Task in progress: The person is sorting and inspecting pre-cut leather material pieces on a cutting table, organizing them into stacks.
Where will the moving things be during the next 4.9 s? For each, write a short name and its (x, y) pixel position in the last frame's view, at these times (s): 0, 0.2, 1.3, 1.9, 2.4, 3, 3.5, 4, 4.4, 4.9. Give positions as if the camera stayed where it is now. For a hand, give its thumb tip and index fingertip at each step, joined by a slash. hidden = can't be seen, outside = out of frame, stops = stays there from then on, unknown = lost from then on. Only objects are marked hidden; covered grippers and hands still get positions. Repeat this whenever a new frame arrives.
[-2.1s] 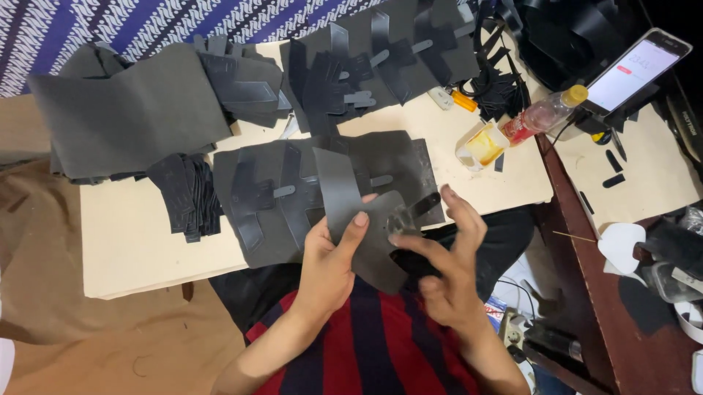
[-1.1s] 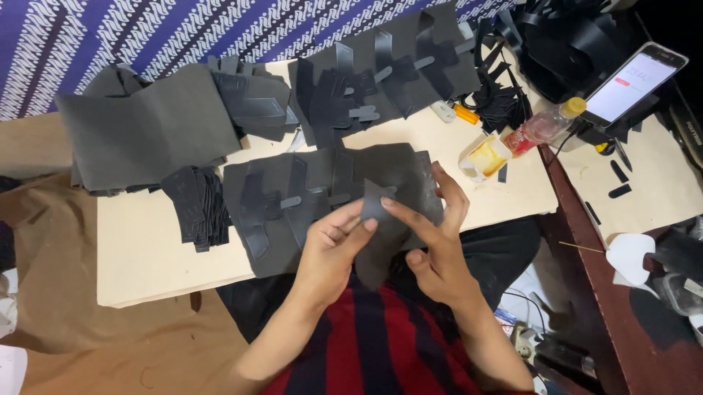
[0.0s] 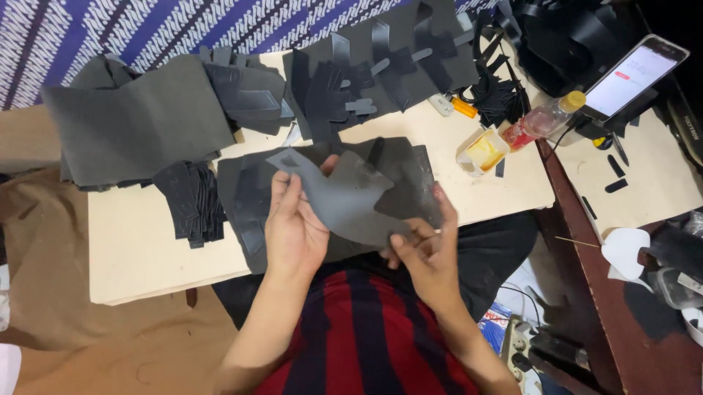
curved black leather piece with tab: (345, 200) (345, 192) (312, 190) (402, 207) (448, 203) (404, 186) (397, 186) stops
left hand: (293, 175)/(301, 171) (367, 216)/(369, 189) (346, 201)/(344, 182) (364, 187)/(420, 165) (391, 197)/(375, 183) (368, 192)/(371, 186) (365, 194)/(371, 186) (367, 194)/(374, 185) (372, 196)/(373, 174) (386, 207)/(382, 187)
right hand: (398, 240)/(444, 187) (390, 228)/(452, 174) (518, 277)/(500, 217) (432, 218)/(504, 174) (479, 215)/(528, 192) (431, 185)/(476, 156) (420, 187)/(451, 159) (419, 188)/(453, 156) (420, 190)/(451, 158) (413, 190)/(445, 151)

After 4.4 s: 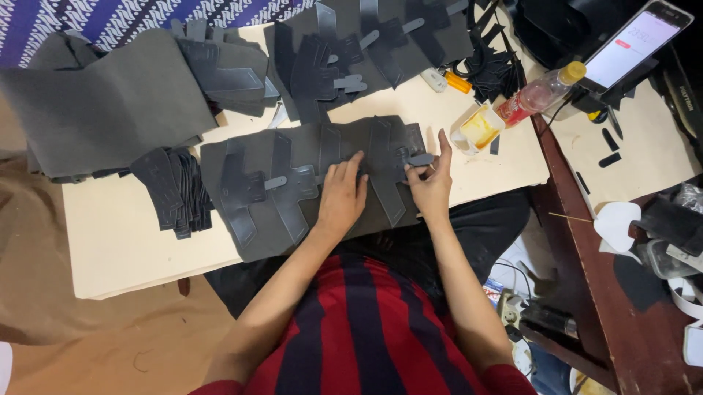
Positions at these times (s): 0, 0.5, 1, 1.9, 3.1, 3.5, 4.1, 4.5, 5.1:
curved black leather piece with tab: (389, 168) (391, 169) (390, 165) (390, 165) hidden (456, 23) (428, 183) (439, 166) (458, 136)
grey sheet with attached leather pieces: (308, 187) (308, 187) (308, 187) (313, 188) hidden (343, 107) (345, 198) (346, 203) (404, 78)
left hand: (363, 176)/(363, 154) (378, 188)/(373, 166) (396, 214)/(380, 167) (250, 217)/(222, 220) (57, 183)/outside (232, 188)/(277, 166) (262, 208)/(245, 196) (309, 145)/(319, 147) (281, 175)/(301, 128)
right hand: (412, 168)/(444, 134) (405, 169)/(438, 127) (387, 160)/(403, 117) (336, 179)/(355, 128) unknown

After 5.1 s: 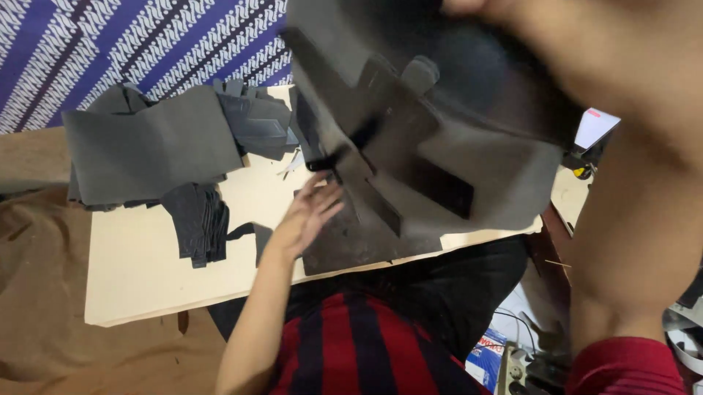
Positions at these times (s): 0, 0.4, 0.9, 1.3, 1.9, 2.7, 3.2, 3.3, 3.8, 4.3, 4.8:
curved black leather piece with tab: (460, 180) (471, 162) (428, 199) (457, 41) (437, 80) stops
grey sheet with attached leather pieces: (417, 126) (381, 182) (354, 218) (383, 67) (377, 103) (381, 94) (385, 92) (386, 92) (386, 88) (391, 92) (387, 101)
stack of curved black leather pieces with tabs: (337, 123) (337, 123) (337, 123) (337, 123) (337, 123) (337, 123) (337, 123) (346, 120) (347, 130) (309, 137) (271, 217)
left hand: (304, 204)/(321, 167) (310, 189)/(296, 180) (294, 202)/(268, 186) (292, 75)/(266, 68) (314, 151)/(307, 153) (326, 142)/(316, 148) (336, 141)/(317, 119) (342, 136)/(319, 122) (343, 131)/(325, 128) (311, 132)/(291, 136) (274, 207)/(261, 204)
right hand: (458, 30)/(586, 57) (475, 125)/(521, 74) (441, 191)/(458, 133) (484, 37)/outside (353, 175)/(371, 129) (382, 112)/(399, 75) (387, 126)/(411, 96) (387, 126)/(412, 97) (388, 128)/(408, 101) (378, 138)/(393, 107) (373, 180)/(397, 146)

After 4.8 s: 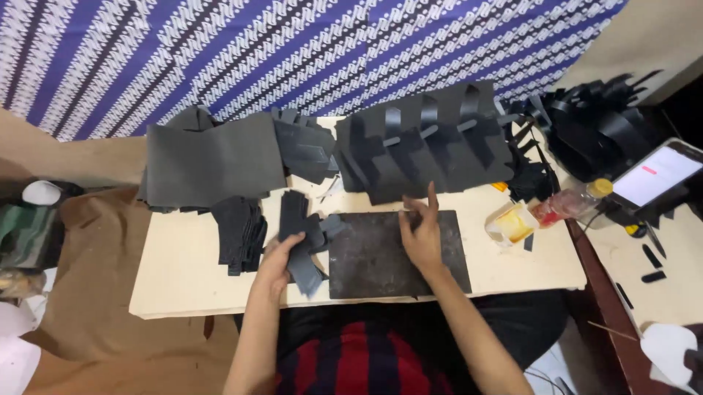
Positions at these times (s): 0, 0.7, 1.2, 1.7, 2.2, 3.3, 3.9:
stack of curved black leather pieces with tabs: (302, 239) (292, 224) stops
left hand: (306, 229)/(295, 225) (315, 283)/(317, 273) (316, 278)/(320, 270) (316, 276)/(321, 269) (314, 282)/(320, 274) (326, 288)/(335, 282) (365, 277)/(369, 271)
right hand: (403, 215)/(430, 185) (412, 258)/(422, 225) (412, 253)/(425, 220) (412, 254)/(421, 225) (422, 250)/(427, 224) (443, 235)/(447, 236) (459, 232)/(452, 208)

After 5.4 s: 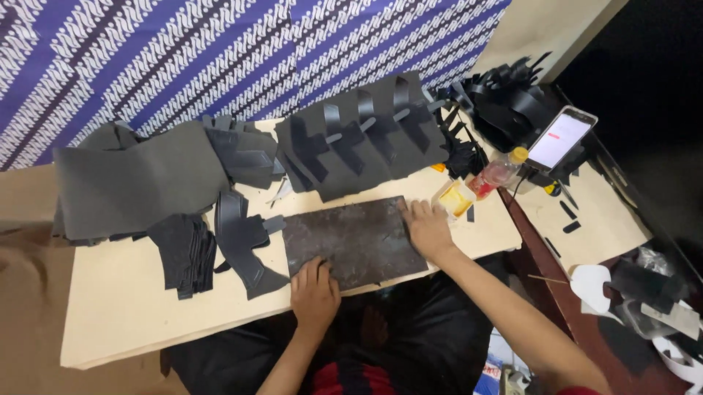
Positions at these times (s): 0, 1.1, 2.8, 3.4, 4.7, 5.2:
stack of curved black leather pieces with tabs: (241, 237) (241, 237) (241, 237) (242, 227) (254, 230) (256, 229)
right hand: (410, 217)/(398, 196) (403, 236)/(401, 212) (411, 262)/(419, 241) (407, 259)/(416, 238) (438, 218)/(457, 202) (457, 197)/(462, 195)

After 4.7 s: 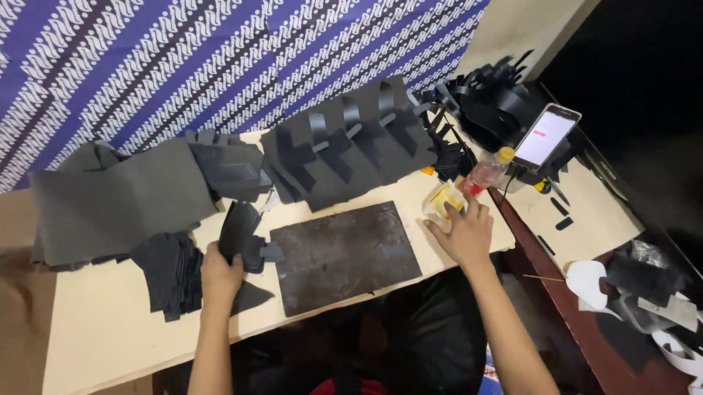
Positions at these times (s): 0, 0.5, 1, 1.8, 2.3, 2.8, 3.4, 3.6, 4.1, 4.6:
curved black leather piece: hidden hidden (298, 263) (315, 258) (351, 285) (358, 306) (359, 303) stops
left hand: (237, 257)/(222, 244) (231, 252)/(224, 245) (281, 277)/(281, 253) (307, 265)/(307, 252) (347, 280)/(347, 266) (353, 294)/(362, 272) stops
right hand: (428, 225)/(447, 207) (446, 203)/(451, 201) (451, 223)/(458, 222) (450, 226)/(459, 220) (402, 296)/(387, 262) (384, 312)/(364, 275) (381, 312)/(362, 271) stops

